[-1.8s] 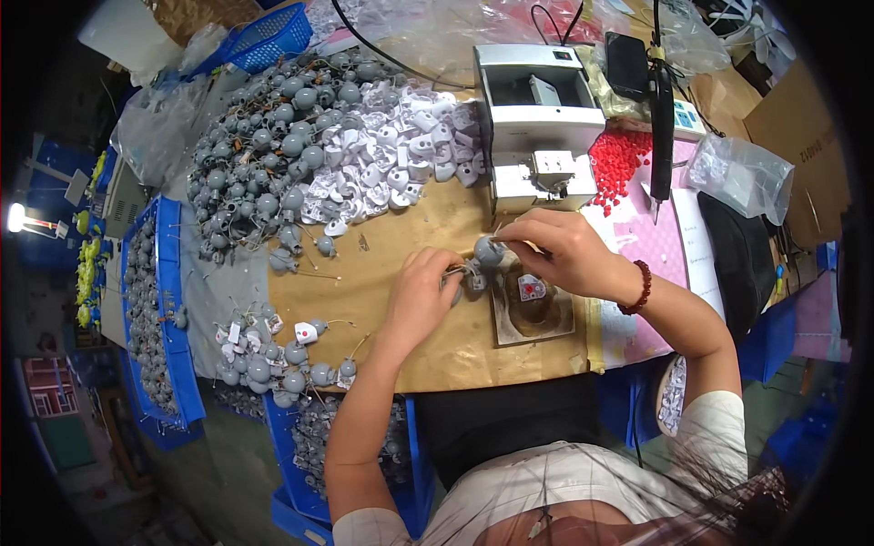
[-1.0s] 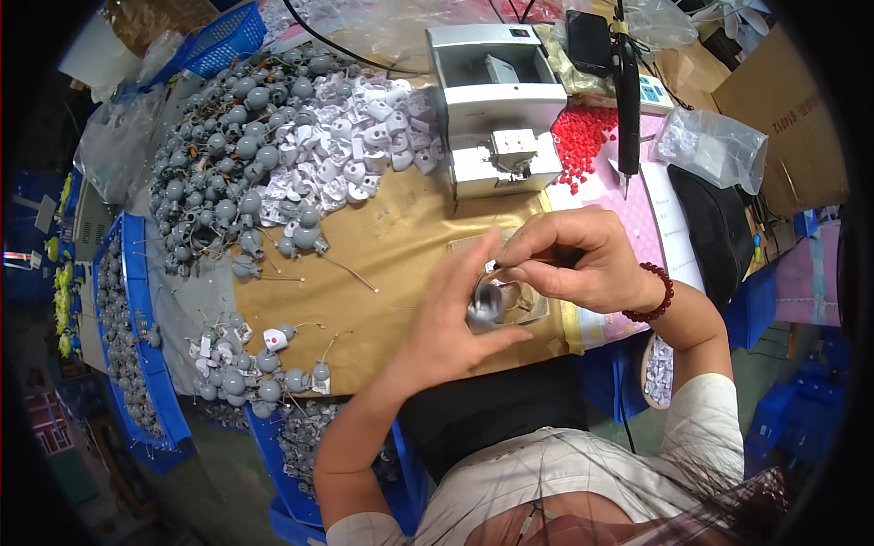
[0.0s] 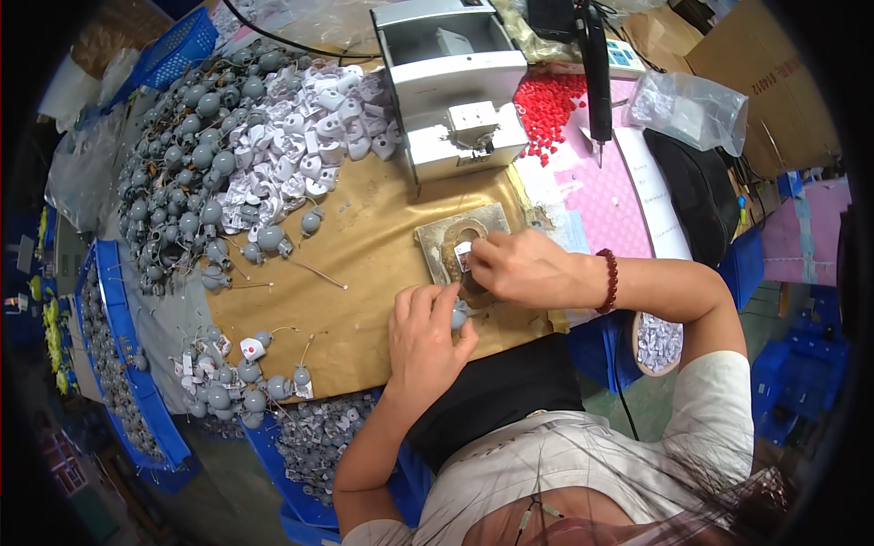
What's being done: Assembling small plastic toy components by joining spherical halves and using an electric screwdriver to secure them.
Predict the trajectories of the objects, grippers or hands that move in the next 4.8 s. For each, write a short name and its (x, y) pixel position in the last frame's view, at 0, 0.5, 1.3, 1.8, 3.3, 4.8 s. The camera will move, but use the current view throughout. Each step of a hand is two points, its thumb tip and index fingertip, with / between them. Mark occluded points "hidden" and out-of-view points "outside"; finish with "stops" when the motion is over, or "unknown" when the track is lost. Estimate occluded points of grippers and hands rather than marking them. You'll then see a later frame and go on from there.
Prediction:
black electric screwdriver: (595, 75) (595, 75) (595, 75) (595, 75) (524, 115) (607, 62)
gray ball toy part with strings: (457, 317) (487, 264) (475, 246) (472, 243) (472, 251) (475, 239)
left hand: (458, 323)/(453, 286) (459, 296)/(468, 257) (463, 294)/(468, 265) (470, 268)/(466, 240) stops
right hand: (494, 284)/(495, 270) (546, 248)/(527, 225) (484, 266)/(470, 228) (510, 191)/(505, 145) (452, 209)/(459, 125) (574, 80)/(595, 65)

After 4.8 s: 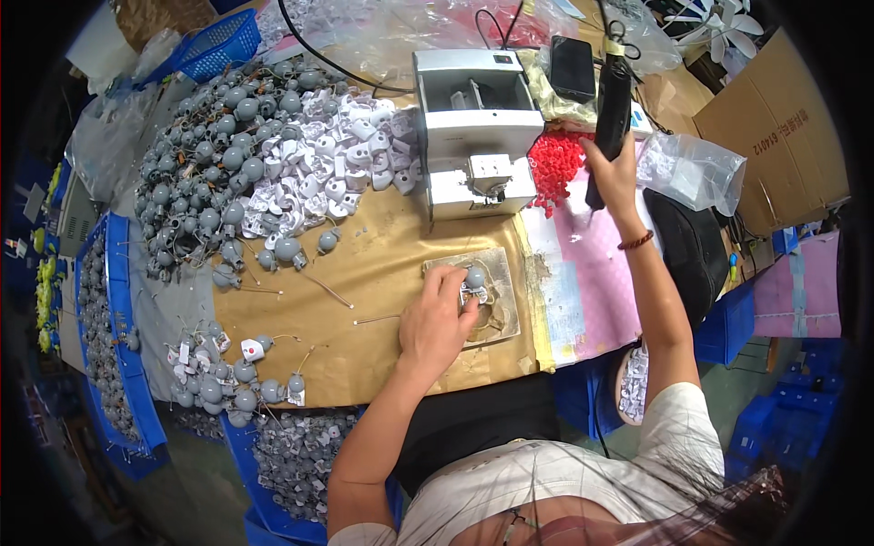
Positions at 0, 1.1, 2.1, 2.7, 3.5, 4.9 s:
gray ball toy part with strings: (474, 278) (354, 308) hidden hidden hidden hidden
gray ball toy part with strings: (287, 248) (287, 248) (287, 248) (287, 248) (300, 251) (448, 329)
white plastic toy shell: (474, 295) (359, 326) hidden hidden hidden hidden
white plastic toy shell: hidden hidden hidden (424, 265) (464, 295) (471, 294)
left hand: (470, 303)/(462, 278) (358, 340)/(335, 312) (354, 272)/(338, 256) (417, 284)/(413, 272) (309, 266)/(298, 237) (451, 339)/(449, 308)
right hand: (580, 140)/(601, 127) (519, 221)/(513, 214) (561, 214)/(560, 209) (547, 244)/(550, 237) (485, 314)/(472, 298) (496, 316)/(484, 302)

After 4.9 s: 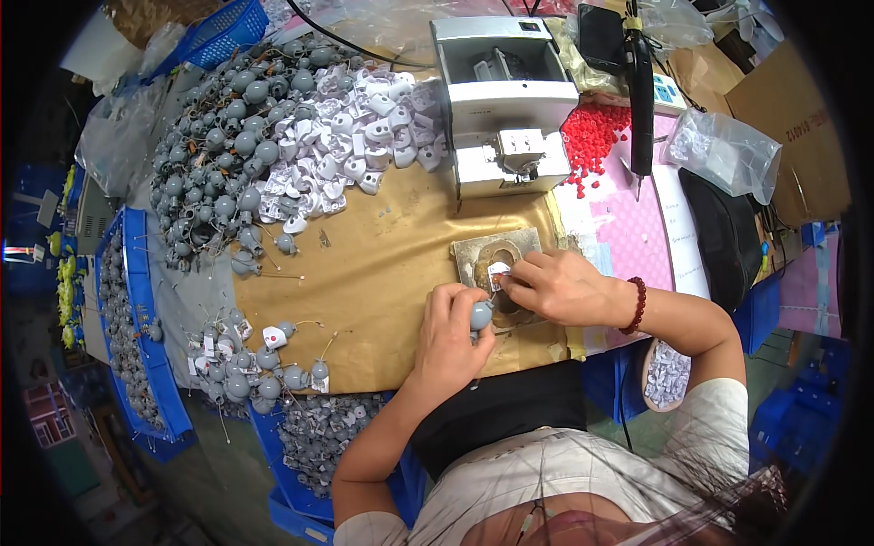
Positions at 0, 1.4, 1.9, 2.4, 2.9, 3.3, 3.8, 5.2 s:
black electric screwdriver: (640, 106) (640, 106) (640, 96) (692, 87) (553, 90) (590, 171) (591, 251) (600, 104)
gray ball toy part with strings: (479, 315) (502, 259) (501, 261) (501, 260) (502, 266) (502, 269) hidden (506, 268)
left hand: (482, 324)/(480, 292) (500, 292)/(498, 269) (501, 284)/(499, 260) (502, 286)/(498, 260) (500, 286)/(495, 259) (500, 286)/(496, 264) stops
right hand: (529, 300)/(517, 285) (511, 272)/(501, 233) (627, 114)/(651, 91) (594, 91)/(621, 59) (495, 147)/(513, 86) (495, 249)/(511, 173) (498, 277)/(511, 213) (496, 223)/(491, 224)

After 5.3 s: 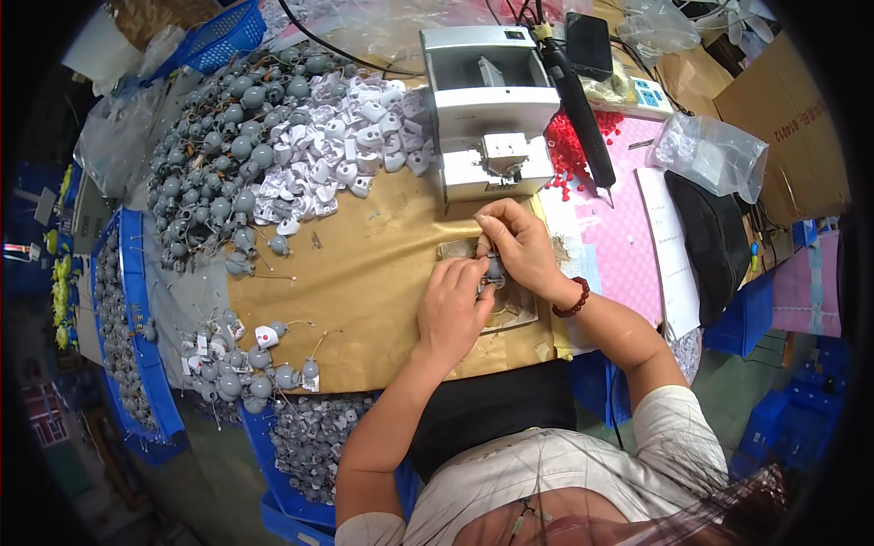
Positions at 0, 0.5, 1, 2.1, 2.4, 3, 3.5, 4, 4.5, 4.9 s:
gray ball toy part with strings: (492, 269) (358, 296) hidden hidden hidden hidden hidden hidden hidden hidden
gray ball toy part with strings: hidden hidden hidden hidden hidden (240, 203) (278, 197) (446, 333) (468, 335) (434, 287)
white plastic toy shell: (486, 287) (367, 310) hidden hidden hidden hidden hidden hidden hidden hidden
white plastic toy shell: hidden hidden hidden (407, 301) (481, 286) (479, 277) (487, 275) stops
left hand: (488, 291)/(483, 267) (367, 321)/(341, 297) (261, 310)/(244, 292) (415, 316)/(415, 304) (475, 299)/(477, 288) (256, 212)/(234, 194) (308, 219)/(281, 160) (464, 350)/(458, 316) (477, 341)/(475, 319) (472, 312)/(485, 278)
right hand: (482, 220)/(477, 223) (563, 202)/(557, 185) (588, 199)/(583, 189) (582, 208)/(587, 203) (535, 254)/(534, 247) (500, 297)/(488, 283) (509, 260)/(502, 218) (520, 286)/(506, 275) (508, 300)/(495, 284) (521, 296)/(503, 282)

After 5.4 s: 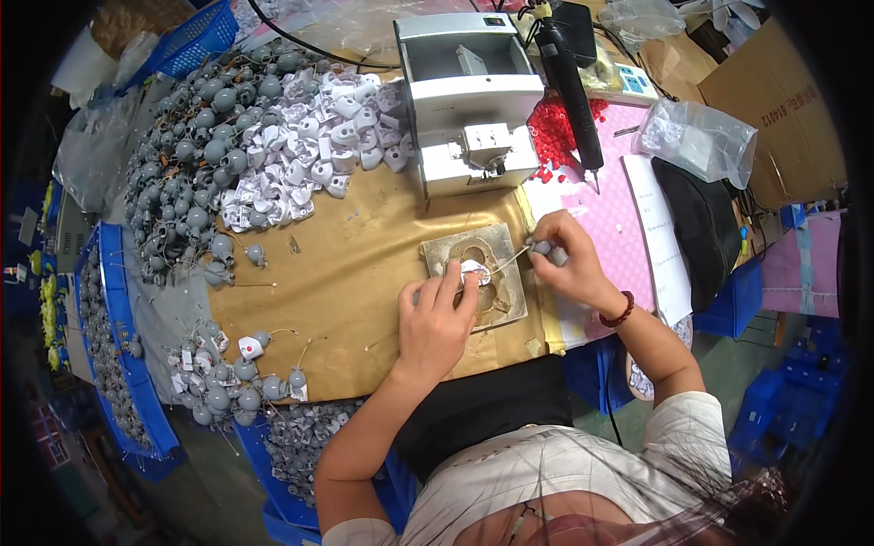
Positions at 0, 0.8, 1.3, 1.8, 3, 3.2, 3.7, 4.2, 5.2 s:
black electric screwdriver: (569, 96) (569, 96) (570, 81) (653, 65) (557, 204) (561, 238) (551, 238) (540, 233) (606, 90)
left hand: (462, 311)/(472, 278) (466, 306)/(469, 283) (472, 285)/(471, 256) (471, 285)/(467, 259) (477, 286)/(464, 271) (481, 285)/(468, 262) (480, 286)/(468, 261) (479, 285)/(464, 256) (474, 288)/(470, 264)
right hand: (535, 259)/(530, 240) (476, 277)/(482, 246) (573, 113)/(599, 82) (559, 91)/(588, 50) (463, 272)/(465, 212) (468, 281)/(467, 214) (468, 294)/(459, 246) (466, 288)/(460, 258) (463, 213)/(464, 217)

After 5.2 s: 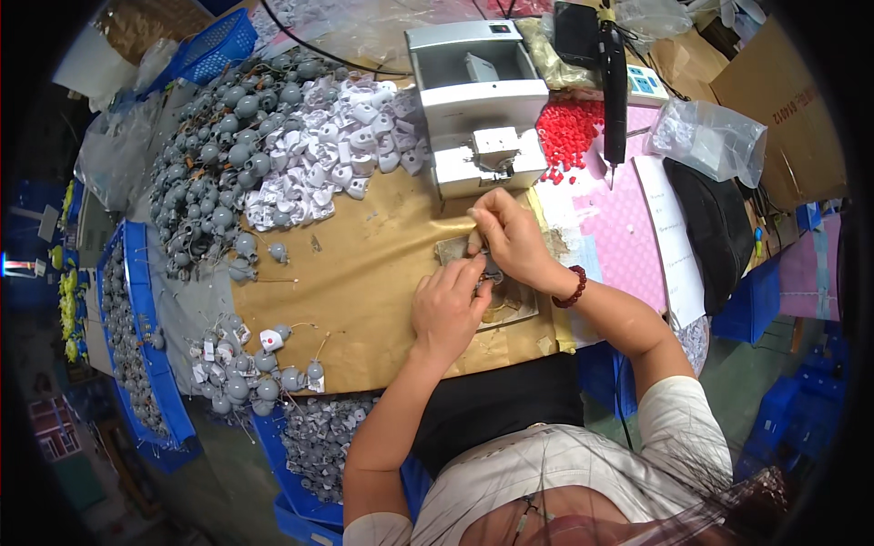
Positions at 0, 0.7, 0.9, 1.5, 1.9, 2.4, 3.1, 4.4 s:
gray ball toy part with strings: hidden hidden hidden (313, 244) (313, 244) (313, 244) (385, 211) (451, 297)
white plastic toy shell: hidden hidden hidden (366, 269) (485, 277) stops
left hand: (484, 288)/(480, 264) (252, 301)/(237, 281) (274, 232)/(267, 212) (379, 279)/(350, 258) (489, 290)/(479, 268) (280, 247)/(285, 230) (381, 230)/(381, 222) (469, 318)/(470, 280)
right hand: (473, 216)/(474, 220) (592, 180)/(584, 165) (587, 180)/(579, 166) (583, 175)/(577, 165) (576, 180)/(567, 167) (491, 290)/(488, 279) (446, 252)/(426, 217) (514, 303)/(502, 288)

